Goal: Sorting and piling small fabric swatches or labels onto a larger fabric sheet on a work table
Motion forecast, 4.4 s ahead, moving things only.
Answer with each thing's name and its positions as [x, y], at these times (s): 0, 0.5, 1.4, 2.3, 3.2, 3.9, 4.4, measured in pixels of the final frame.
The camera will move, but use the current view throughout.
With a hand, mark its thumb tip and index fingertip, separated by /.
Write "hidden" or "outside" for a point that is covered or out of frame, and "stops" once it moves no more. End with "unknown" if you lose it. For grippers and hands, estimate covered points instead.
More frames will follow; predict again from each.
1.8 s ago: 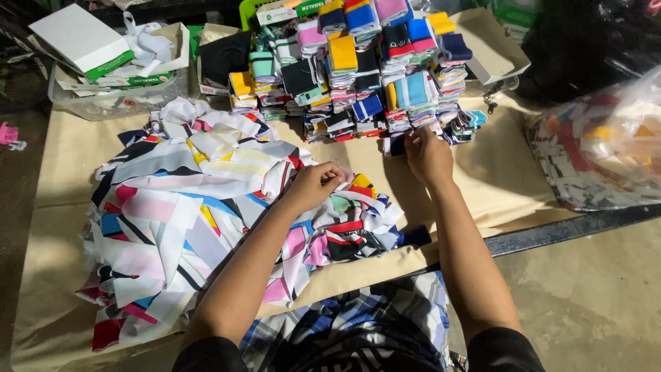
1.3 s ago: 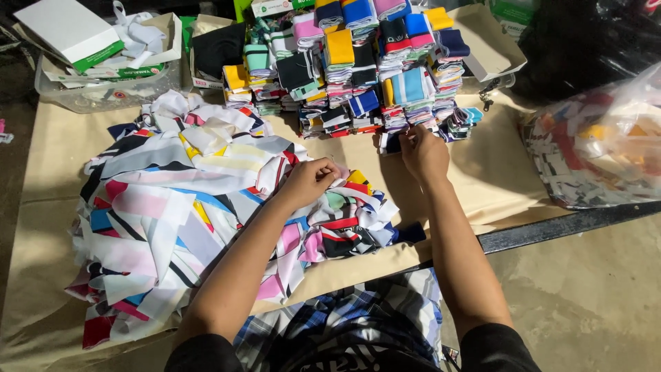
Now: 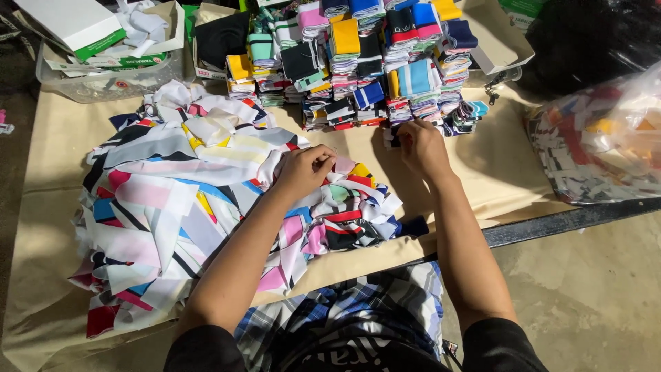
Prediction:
small navy, white and red swatch stack: [395, 136] [394, 138] [433, 130] stops
small teal-topped swatch stack: [468, 115] [468, 115] [468, 115] [479, 104] [473, 111] [467, 115] [465, 115]
right hand: [401, 138]/[398, 136] [405, 138]/[401, 136] [445, 131]/[443, 118] [440, 129]/[449, 118] [495, 122]/[495, 86] [478, 115]/[471, 103] [464, 109]/[461, 109]

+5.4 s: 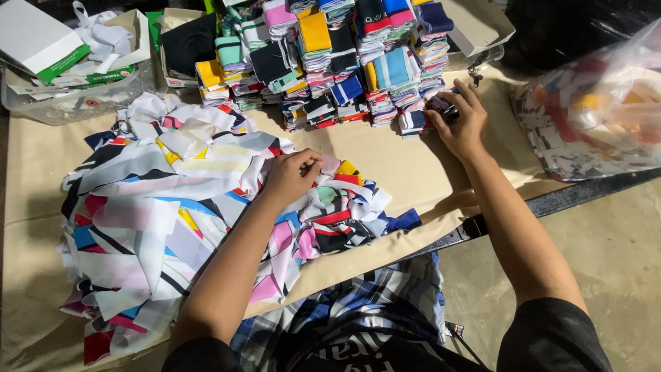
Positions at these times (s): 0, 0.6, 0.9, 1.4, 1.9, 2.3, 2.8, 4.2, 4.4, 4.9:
yellow and white striped fabric strip: [202, 163] [202, 163] [202, 163] [202, 163] [202, 163] [202, 163] [202, 163] [214, 138] [224, 131] [247, 153]
left hand: [319, 163]/[321, 164] [319, 163]/[322, 163] [319, 164]/[322, 163] [319, 163]/[321, 163] [319, 162]/[321, 162] [317, 163]/[318, 162] [311, 179]/[309, 176] [221, 143]/[210, 138] [231, 135]/[228, 130] [318, 164]/[310, 167]
right hand: [430, 108]/[441, 91] [439, 107]/[447, 93] [432, 109]/[441, 96] [435, 111]/[443, 95] [456, 97]/[452, 90] [430, 131]/[428, 111] [371, 158]/[364, 142] [329, 151]/[312, 142] [325, 155]/[312, 139] [326, 150]/[305, 131]

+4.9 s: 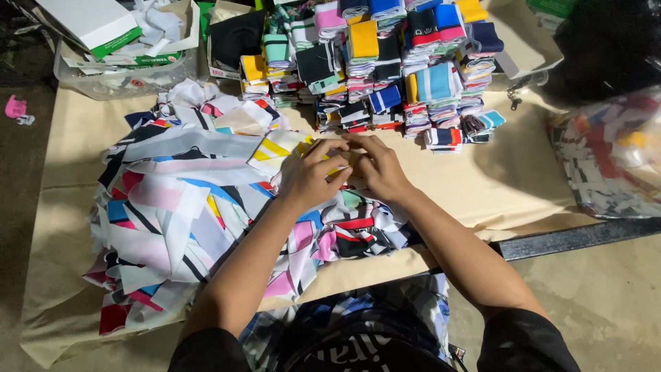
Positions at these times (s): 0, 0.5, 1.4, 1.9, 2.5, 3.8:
narrow pale fabric strip: hidden hidden [378, 191] [375, 189] [375, 189] [360, 164]
left hand: [353, 170]/[344, 171] [376, 206]/[370, 185] [358, 197]/[348, 187] [358, 193]/[363, 176] [362, 195]/[354, 180] [348, 160]/[348, 152]
right hand: [360, 156]/[342, 135] [330, 175]/[328, 155] [369, 168]/[373, 149] [401, 174]/[416, 143] [374, 133]/[353, 120] [386, 142]/[374, 139]

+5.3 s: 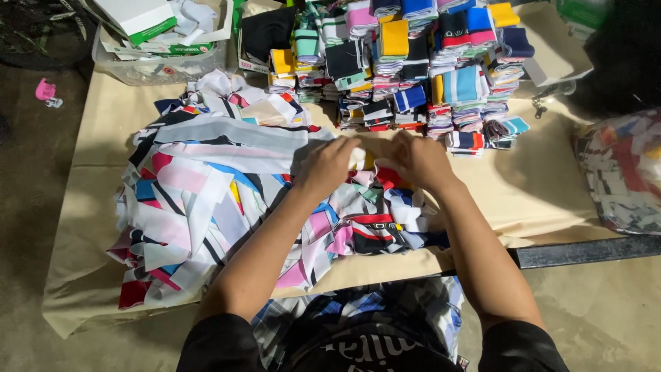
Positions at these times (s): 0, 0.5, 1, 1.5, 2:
yellow and white striped fabric strip: [362, 157] [373, 155] [410, 136] [395, 140] [378, 144]
left hand: [349, 152]/[361, 145] [360, 146]/[376, 146] [372, 170]/[376, 155] [347, 152]/[355, 140] [334, 147]/[338, 131]
right hand: [390, 163]/[392, 150] [386, 146]/[381, 133] [471, 115]/[454, 109] [443, 119]/[422, 117] [421, 122]/[410, 111]

